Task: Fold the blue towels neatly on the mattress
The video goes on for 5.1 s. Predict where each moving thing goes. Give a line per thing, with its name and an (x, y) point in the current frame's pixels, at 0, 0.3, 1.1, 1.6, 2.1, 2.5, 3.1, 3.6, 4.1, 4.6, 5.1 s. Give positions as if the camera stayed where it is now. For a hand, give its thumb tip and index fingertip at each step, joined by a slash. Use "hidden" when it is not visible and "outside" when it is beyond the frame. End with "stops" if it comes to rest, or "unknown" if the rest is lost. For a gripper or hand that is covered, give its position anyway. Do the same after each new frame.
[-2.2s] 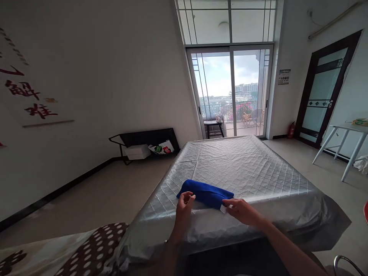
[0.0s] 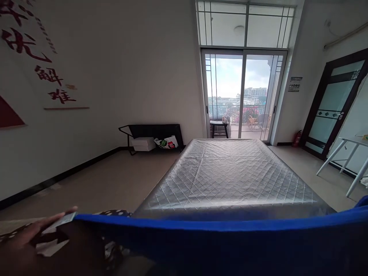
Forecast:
blue towel: hidden (221, 230) (227, 164) (223, 176) (223, 178) (224, 180) (219, 181) stops

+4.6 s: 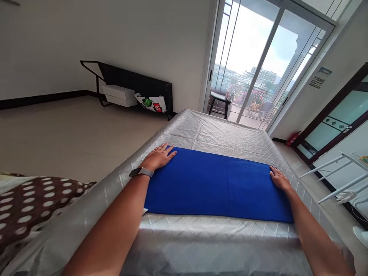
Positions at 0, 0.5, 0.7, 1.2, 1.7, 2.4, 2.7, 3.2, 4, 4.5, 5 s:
right hand: (270, 170)/(269, 165) (216, 158)/(216, 151) (209, 163)/(209, 155) (262, 166)/(260, 161) (266, 168)/(265, 163) (234, 163)/(234, 156) (223, 165)/(224, 158) (271, 169)/(271, 164) (222, 171)/(230, 162) (265, 179)/(268, 174) (248, 174)/(252, 165)

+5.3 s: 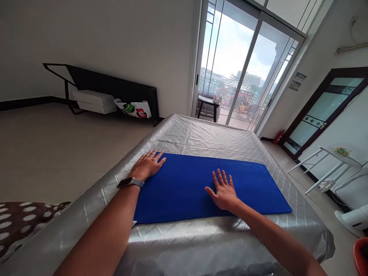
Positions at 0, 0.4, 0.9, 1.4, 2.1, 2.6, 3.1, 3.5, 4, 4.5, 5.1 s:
left hand: (164, 158)/(162, 151) (164, 158)/(162, 151) (165, 158)/(161, 151) (164, 158)/(161, 151) (164, 158)/(160, 150) (163, 158)/(160, 151) (160, 158)/(158, 151) (161, 156)/(159, 149) (228, 169)/(223, 160) (163, 157)/(158, 150) (174, 156)/(173, 150)
right hand: (205, 186)/(212, 171) (249, 186)/(254, 176) (263, 182)/(268, 174) (215, 188)/(221, 174) (261, 173)/(266, 166) (214, 166)/(217, 159) (255, 164)/(258, 161) stops

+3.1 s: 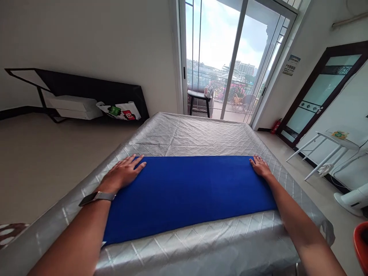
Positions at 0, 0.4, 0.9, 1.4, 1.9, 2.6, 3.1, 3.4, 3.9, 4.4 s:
left hand: (142, 163)/(140, 155) (142, 160)/(141, 152) (219, 166)/(215, 157) (146, 161)/(141, 153) (157, 159)/(157, 151) (162, 192)/(159, 176) unknown

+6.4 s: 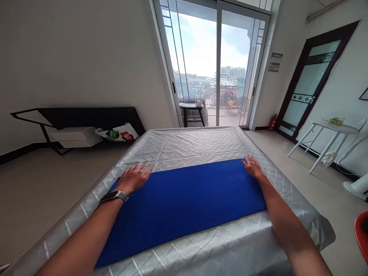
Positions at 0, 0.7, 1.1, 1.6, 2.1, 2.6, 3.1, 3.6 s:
blue towel: (190, 201) (189, 196) (187, 198) (164, 206) (157, 205) (162, 205) (159, 204) (157, 198)
left hand: (150, 170)/(150, 165) (253, 159)/(247, 161) (248, 158)/(244, 159) (202, 152)/(201, 156) (121, 171)/(118, 174) (121, 180)/(125, 178) (120, 174)/(121, 174) (124, 157)/(115, 158)
right hand: (241, 164)/(243, 159) (273, 205)/(279, 212) (272, 198)/(273, 204) (191, 207)/(186, 208) outside (62, 272)/(64, 274) (58, 270)/(59, 271) (110, 241)/(94, 252)

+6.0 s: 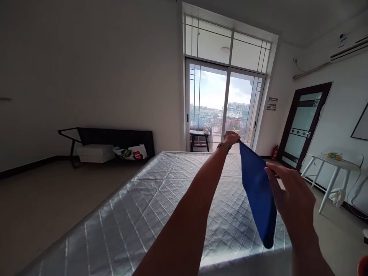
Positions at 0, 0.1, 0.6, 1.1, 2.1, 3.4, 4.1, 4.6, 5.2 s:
blue towel: (258, 192) (237, 160) (197, 216) (181, 216) (185, 211) stops
left hand: (241, 139)/(240, 137) (234, 143)/(232, 142) (179, 187)/(175, 186) (159, 187)/(158, 188) (165, 190)/(169, 188) (172, 191)/(171, 186) (175, 191)/(173, 185) (208, 204)/(212, 193) (163, 220)/(167, 208)
right hand: (268, 174)/(265, 165) (244, 179)/(239, 173) (138, 254)/(135, 254) (155, 228)/(149, 231) (212, 188)/(214, 182) (210, 188)/(213, 183) (209, 211)/(214, 200) stops

